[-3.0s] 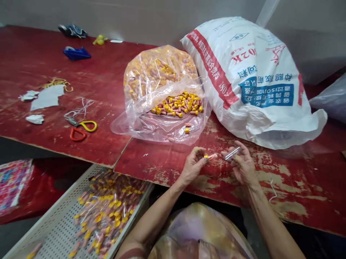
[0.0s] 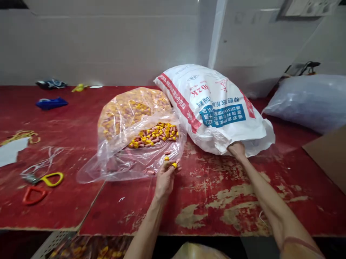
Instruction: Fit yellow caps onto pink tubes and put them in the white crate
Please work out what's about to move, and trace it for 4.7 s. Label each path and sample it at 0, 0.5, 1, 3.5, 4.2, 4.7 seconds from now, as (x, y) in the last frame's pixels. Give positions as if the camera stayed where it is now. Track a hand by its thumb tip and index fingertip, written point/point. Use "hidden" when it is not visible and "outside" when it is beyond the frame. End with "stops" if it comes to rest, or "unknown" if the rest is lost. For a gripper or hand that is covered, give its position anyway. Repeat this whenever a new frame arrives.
yellow cap with pink stick: (175, 165) (200, 189) (198, 204) hidden hidden hidden
clear plastic tube: hidden (228, 179) (208, 200) hidden hidden hidden
yellow cap with pink stick: hidden hidden hidden (164, 152) (195, 181) (180, 205)
clear plastic tube: hidden hidden hidden hidden (208, 180) (188, 202)
left hand: (175, 165)/(173, 163) (200, 189)/(197, 186) (197, 203)/(193, 202) (167, 152)/(165, 149) (196, 183)/(193, 177) (171, 178)/(188, 186)
right hand: (232, 145)/(235, 144) (226, 183)/(228, 167) (200, 205)/(203, 198) (223, 134)/(225, 135) (207, 184)/(210, 176) (184, 207)/(185, 200)

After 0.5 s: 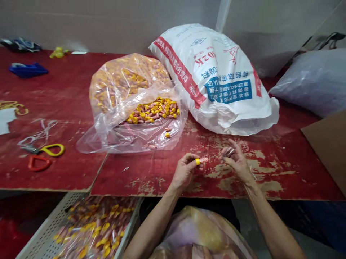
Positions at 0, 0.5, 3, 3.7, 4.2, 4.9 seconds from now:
yellow cap with pink stick: (201, 160) (198, 173) hidden hidden hidden hidden
clear plastic tube: (227, 153) (207, 171) hidden hidden hidden hidden
yellow cap with pink stick: hidden hidden (165, 126) (195, 154) (181, 174) hidden
clear plastic tube: hidden hidden hidden (208, 154) (189, 171) hidden
left hand: (201, 161)/(197, 159) (197, 172)/(193, 172) (168, 126)/(165, 125) (197, 155)/(194, 151) (172, 151)/(188, 159) (94, 221)/(102, 220)
right hand: (225, 157)/(228, 144) (199, 174)/(201, 169) (226, 113)/(228, 114) (207, 157)/(210, 151) (185, 175)/(186, 170) unknown

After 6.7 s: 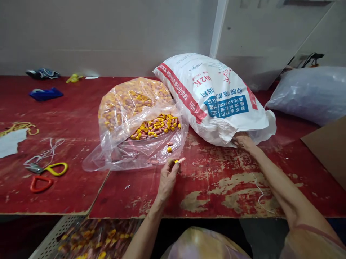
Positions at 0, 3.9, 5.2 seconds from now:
yellow cap with pink stick: hidden (150, 168) (180, 179)
left hand: (179, 163)/(179, 160) (159, 165)/(160, 161) (171, 175)/(182, 175)

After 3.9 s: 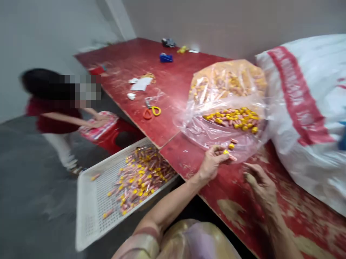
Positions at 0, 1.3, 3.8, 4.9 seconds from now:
yellow cap with pink stick: (229, 155) (246, 187) hidden hidden
yellow cap with pink stick: hidden hidden (254, 181) (239, 194)
clear plastic tube: hidden hidden (281, 196) (248, 203)
left hand: (244, 161)/(240, 156) (245, 177)/(251, 186) (257, 181)/(252, 179) (242, 171)/(250, 187)

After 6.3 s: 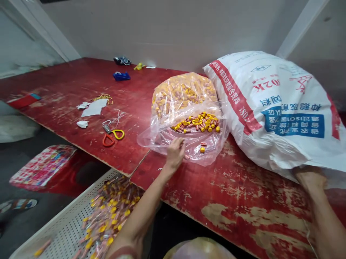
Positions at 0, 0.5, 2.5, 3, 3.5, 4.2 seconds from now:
yellow cap with pink stick: hidden hidden hidden hidden (200, 159) (228, 197)
clear plastic tube: hidden hidden hidden hidden (299, 176) (236, 201)
left hand: (185, 143)/(186, 141) (199, 133)/(203, 133) (146, 166)/(149, 162) (188, 131)/(189, 133) (203, 161)/(201, 158) (232, 203)/(228, 188)

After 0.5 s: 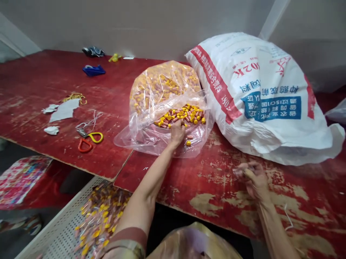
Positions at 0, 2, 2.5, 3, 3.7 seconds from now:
yellow cap with pink stick: hidden hidden hidden (184, 155) (212, 190)
clear plastic tube: hidden hidden hidden (278, 159) (220, 191)
left hand: (184, 128)/(187, 127) (127, 170)/(130, 164) (172, 127)/(174, 128) (187, 157)/(185, 154) (215, 195)/(213, 180)

